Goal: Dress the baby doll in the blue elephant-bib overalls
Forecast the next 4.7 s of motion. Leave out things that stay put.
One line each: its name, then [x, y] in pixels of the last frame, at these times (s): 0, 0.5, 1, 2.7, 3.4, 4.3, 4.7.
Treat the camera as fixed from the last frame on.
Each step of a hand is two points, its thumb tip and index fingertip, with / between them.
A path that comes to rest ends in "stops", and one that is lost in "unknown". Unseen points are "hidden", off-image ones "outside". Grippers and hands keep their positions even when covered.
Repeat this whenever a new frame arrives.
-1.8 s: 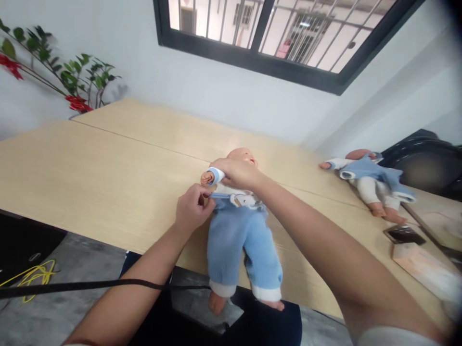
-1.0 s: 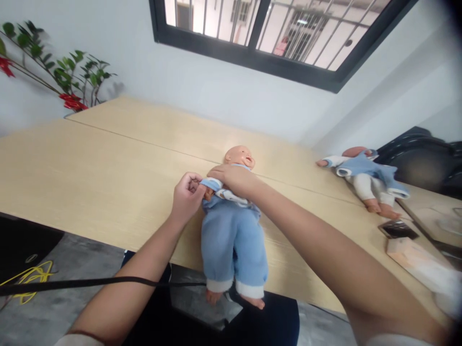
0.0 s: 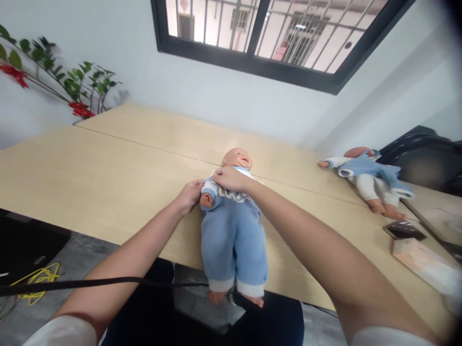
left hand: [209, 181]/[209, 184] [211, 193]/[207, 185] [212, 183]/[214, 173] [222, 177]/[219, 174] [211, 196]/[207, 195] [246, 205]/[247, 195] [263, 197]/[262, 197]
right hand: [214, 177]/[217, 185] [218, 170]/[224, 176] [212, 173]/[220, 179] [226, 174]/[229, 178] [237, 167]/[238, 173] [279, 217]/[283, 212] [292, 208]/[302, 197]

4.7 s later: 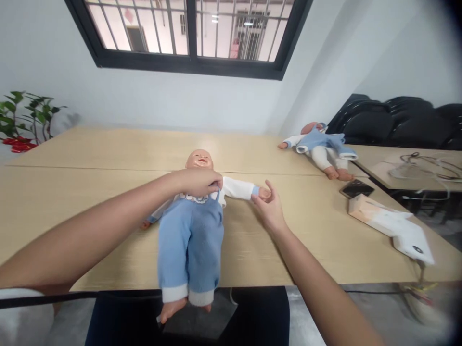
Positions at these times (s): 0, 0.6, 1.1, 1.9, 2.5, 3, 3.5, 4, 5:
blue elephant-bib overalls: [191, 230] [194, 231] [198, 231] [201, 232] [202, 233] [201, 233] [194, 234] stops
left hand: [219, 191]/[220, 192] [209, 201]/[211, 201] [217, 195]/[218, 195] [212, 194]/[215, 193] [232, 246]/[234, 237] [217, 276]/[220, 249] [202, 273]/[209, 263] [227, 280]/[217, 270] [231, 280]/[219, 275]
right hand: [253, 194]/[263, 181] [248, 194]/[256, 188] [223, 213]/[224, 215] [225, 209]/[225, 213] [224, 218]/[223, 219] [226, 215]/[226, 216] [223, 212]/[217, 211] [213, 212]/[216, 216] [224, 200]/[227, 202]

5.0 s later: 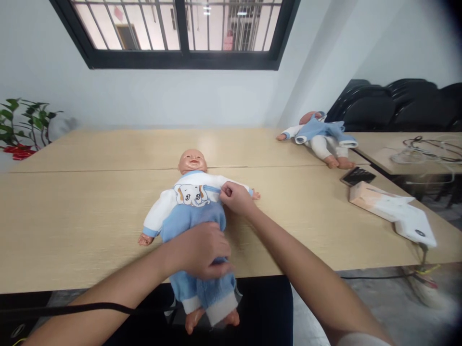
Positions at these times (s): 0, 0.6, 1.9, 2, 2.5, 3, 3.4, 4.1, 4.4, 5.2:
baby doll in white shirt: [194, 212] [197, 213] [199, 210] [200, 210] [199, 211] [201, 210] [201, 211] [201, 215] stops
blue elephant-bib overalls: [196, 229] [201, 232] [204, 228] [204, 228] [205, 228] [206, 228] [207, 228] [209, 233] [209, 233] [213, 234]
left hand: [233, 271]/[221, 267] [213, 201]/[216, 188] [224, 187]/[228, 186] [224, 187]/[227, 186] [222, 181]/[224, 181] [224, 180]/[224, 179] [222, 193]/[222, 195] [211, 205]/[216, 208] [217, 205]/[224, 204] [210, 211]/[225, 214]
right hand: [223, 195]/[227, 196] [230, 188]/[232, 190] [244, 177]/[242, 171] [241, 178]/[240, 170] [221, 195]/[214, 186] unknown

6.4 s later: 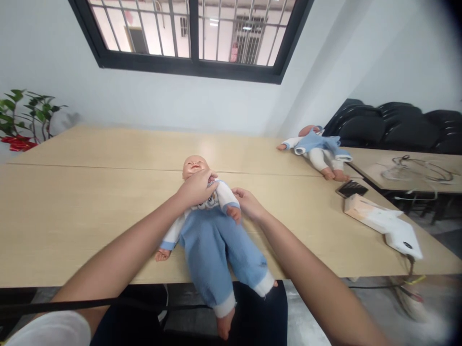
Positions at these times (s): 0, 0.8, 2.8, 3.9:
blue elephant-bib overalls: [216, 235] [216, 235] [214, 236] [207, 239]
left hand: [217, 183]/[217, 177] [214, 185]/[215, 182] [231, 201]/[239, 193] [211, 183]/[216, 169]
right hand: [226, 195]/[227, 196] [233, 181]/[234, 188] unknown

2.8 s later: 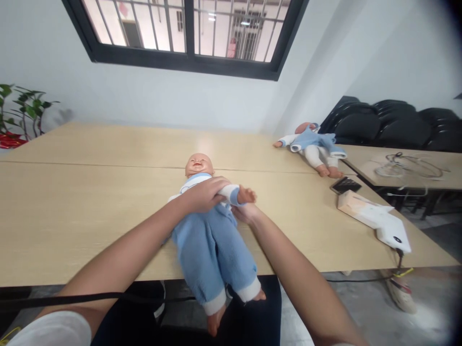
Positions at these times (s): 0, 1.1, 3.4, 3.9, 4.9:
baby doll in white shirt: [205, 214] [201, 215] [190, 215] [189, 215] [187, 213]
blue elephant-bib overalls: [209, 233] [202, 236] [184, 236] [181, 234] [191, 231]
left hand: [226, 197]/[234, 189] [206, 179]/[212, 165] [154, 194]/[183, 227] [146, 188]/[167, 219] [183, 286]/[190, 270]

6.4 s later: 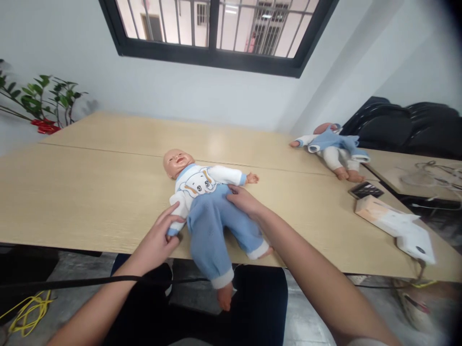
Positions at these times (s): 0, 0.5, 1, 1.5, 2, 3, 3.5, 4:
baby doll in white shirt: [208, 198] [216, 186] [217, 185] [219, 182] [219, 179] [221, 184] stops
blue elephant-bib overalls: [216, 213] [220, 201] [220, 199] [222, 197] [222, 193] [221, 198] stops
left hand: [175, 235]/[184, 222] [176, 200]/[185, 195] [192, 208]/[193, 194] [211, 194]/[207, 188] [201, 184]/[201, 184] [205, 182]/[201, 188] [215, 187]/[211, 184] unknown
right hand: [226, 197]/[219, 189] [237, 184]/[229, 180] [238, 180]/[233, 178] [240, 179]/[236, 184] [217, 198]/[225, 189] [211, 212]/[217, 189] [219, 208]/[221, 196] [235, 185]/[229, 182]

